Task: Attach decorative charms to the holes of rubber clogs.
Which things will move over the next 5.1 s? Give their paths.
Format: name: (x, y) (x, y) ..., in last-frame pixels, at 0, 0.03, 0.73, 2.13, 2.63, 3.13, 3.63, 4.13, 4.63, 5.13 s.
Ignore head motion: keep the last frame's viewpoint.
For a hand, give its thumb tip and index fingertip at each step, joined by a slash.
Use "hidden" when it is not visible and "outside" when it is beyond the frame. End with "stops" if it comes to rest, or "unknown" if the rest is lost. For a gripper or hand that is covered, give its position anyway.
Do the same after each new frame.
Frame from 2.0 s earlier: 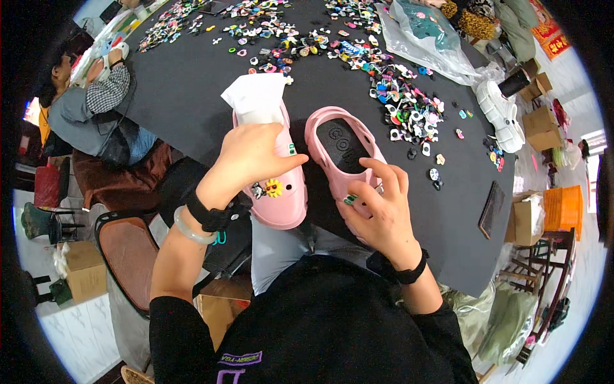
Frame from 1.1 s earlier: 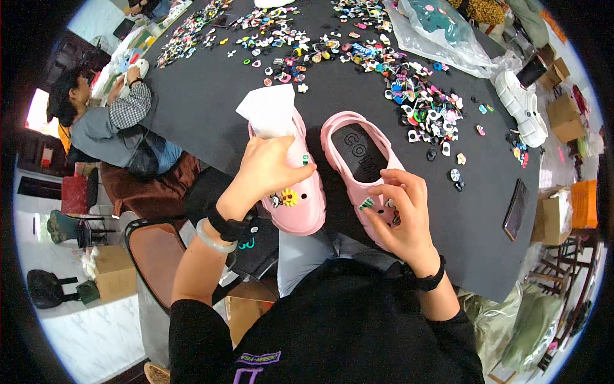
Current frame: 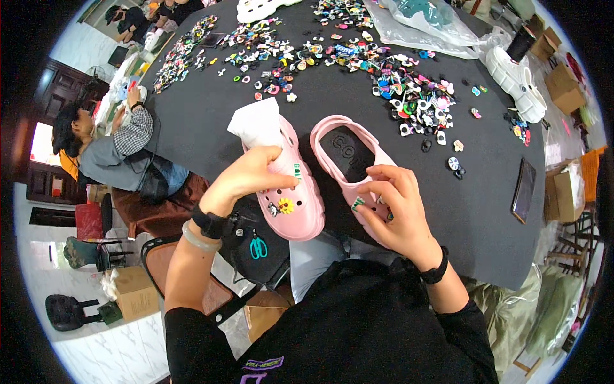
pink clog with sunflower charm and paper stuffing: (286, 182) (285, 182) (286, 182) (284, 187) (284, 185) (283, 184) (284, 183) (282, 176) (272, 165) (267, 161)
red and blue charm: (389, 213) (389, 213) (389, 213) (389, 213) (389, 213) (391, 211) (389, 212) (390, 211) (392, 212) (363, 217)
green GOLF charm: (297, 171) (296, 171) (293, 171) (295, 174) (296, 174) (295, 174) (295, 174) (290, 157) (278, 144) (275, 148)
green GOLF charm: (358, 204) (357, 203) (360, 206) (359, 203) (357, 202) (357, 202) (357, 202) (357, 202) (356, 203) (332, 201)
left hand: (289, 182)/(283, 173) (292, 182)/(284, 173) (302, 173)/(277, 172) (297, 171)/(280, 177) (294, 174)/(282, 173) (266, 167)/(267, 163) (276, 169)/(263, 176) (264, 162)/(260, 167) (256, 150)/(253, 148) (308, 231)/(307, 204)
right hand: (365, 207)/(367, 189) (365, 207)/(367, 189) (368, 214)/(366, 196) (365, 211)/(366, 193) (465, 170)/(450, 160) (410, 219)/(412, 205) (397, 220)/(407, 201) (395, 219)/(406, 203) (397, 229)/(406, 204) (379, 236)/(383, 214)

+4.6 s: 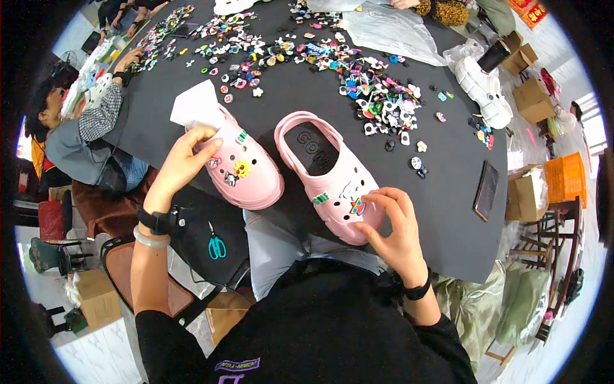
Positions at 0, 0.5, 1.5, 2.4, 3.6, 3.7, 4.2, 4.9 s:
pink clog with black insole: (330, 179) (315, 177) (340, 205) (343, 204) (343, 212) stops
red and blue charm: (358, 206) (333, 211) (364, 248) (366, 251) (415, 137) hidden hidden hidden
green GOLF charm: (320, 199) (296, 196) hidden (332, 246) stops
left hand: (219, 143)/(216, 141) (271, 227)/(271, 199) (347, 247)/(359, 237) (359, 246)/(377, 234) (358, 245)/(378, 228) (360, 245)/(377, 229) (358, 244)/(371, 233) (358, 243)/(369, 236)
right hand: (361, 225)/(370, 200) (343, 232)/(348, 210) (361, 263)/(373, 239) (356, 262)/(373, 240) (417, 150)/(428, 135) (410, 133)/(418, 116) (375, 145)/(364, 127) (365, 111)/(363, 93)

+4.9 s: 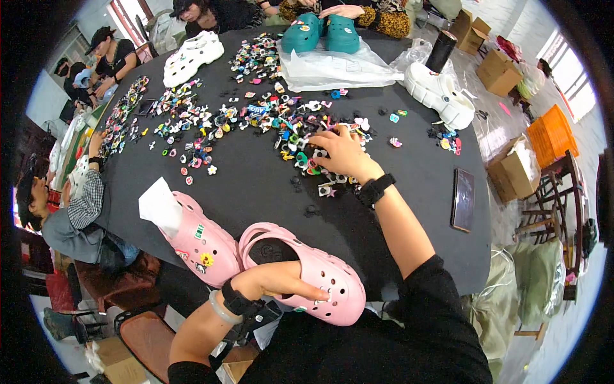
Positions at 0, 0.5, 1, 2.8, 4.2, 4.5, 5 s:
green GOLF charm: (300, 309) (300, 309) (301, 310) (299, 311) (303, 309) (306, 306) (318, 303)
left hand: (325, 300)/(340, 287) (326, 301)/(341, 288) (326, 301)/(340, 289) (324, 302)/(339, 287) (330, 297)/(343, 286) (332, 295)/(345, 285) (338, 291)/(348, 288)
right hand: (317, 160)/(311, 142) (363, 162)/(352, 161) (340, 179)/(328, 150) (321, 220)/(304, 212) (355, 218)/(352, 213) (374, 210)/(370, 205) (262, 121)/(252, 106)

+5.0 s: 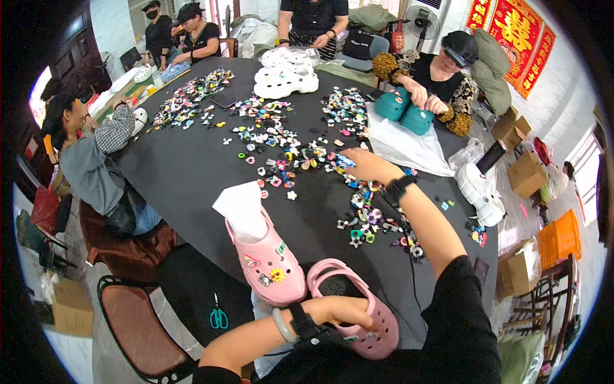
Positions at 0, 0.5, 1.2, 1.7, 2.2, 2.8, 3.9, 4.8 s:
left hand: (375, 331)/(380, 332) (380, 341)/(385, 342) (375, 348)/(373, 352) (374, 348)/(377, 351) (375, 344)/(378, 343) (368, 341)/(378, 340) (372, 339)/(380, 337) (370, 337)/(376, 331)
right hand: (347, 171)/(342, 155) (343, 177)/(338, 165) (304, 152)/(305, 140) (328, 181)/(317, 178) (350, 148)/(345, 143) (366, 158)/(361, 150) (338, 172)/(324, 161) (380, 196)/(366, 193)

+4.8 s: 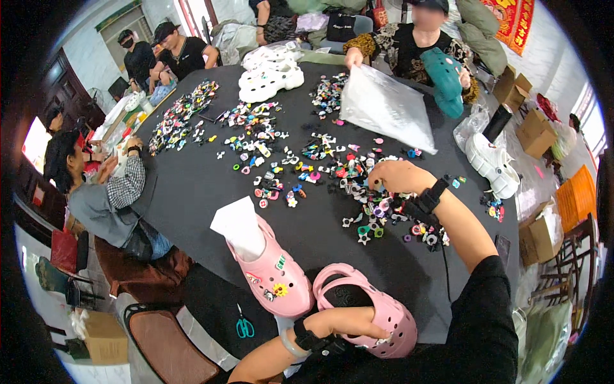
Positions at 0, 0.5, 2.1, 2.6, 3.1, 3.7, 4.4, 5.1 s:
left hand: (387, 339)/(395, 329) (388, 335)/(394, 328) (389, 334)/(398, 333) (389, 331)/(396, 328) (393, 329)/(403, 320) (391, 327)/(400, 319) stops
right hand: (385, 185)/(369, 184) (351, 192)/(344, 179) (361, 161)/(344, 159) (370, 152)/(359, 135) (366, 236)/(349, 230) (365, 196)/(356, 181) (375, 163)/(368, 149) (403, 184)/(395, 174)

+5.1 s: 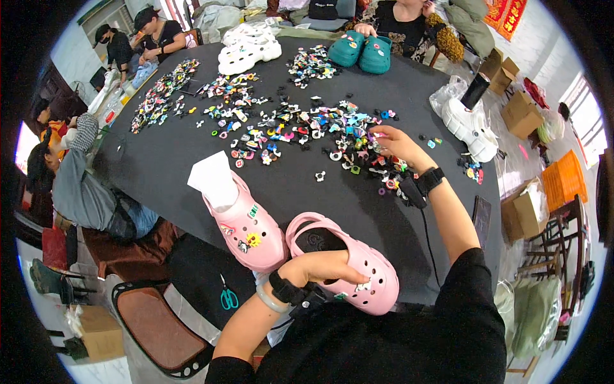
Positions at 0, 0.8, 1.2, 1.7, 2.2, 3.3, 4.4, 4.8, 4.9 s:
left hand: (370, 282)/(375, 277) (368, 283)/(376, 276) (362, 286)/(371, 276) (359, 289)/(366, 278) (357, 288)/(365, 277) (357, 289)/(365, 280) (360, 286)/(367, 278) (373, 276)/(380, 271) (372, 274)/(373, 274)
right hand: (376, 142)/(368, 133) (414, 132)/(405, 119) (393, 162)/(394, 155) (406, 146)/(409, 138) (388, 160)/(388, 151) (389, 165)/(386, 157) stops

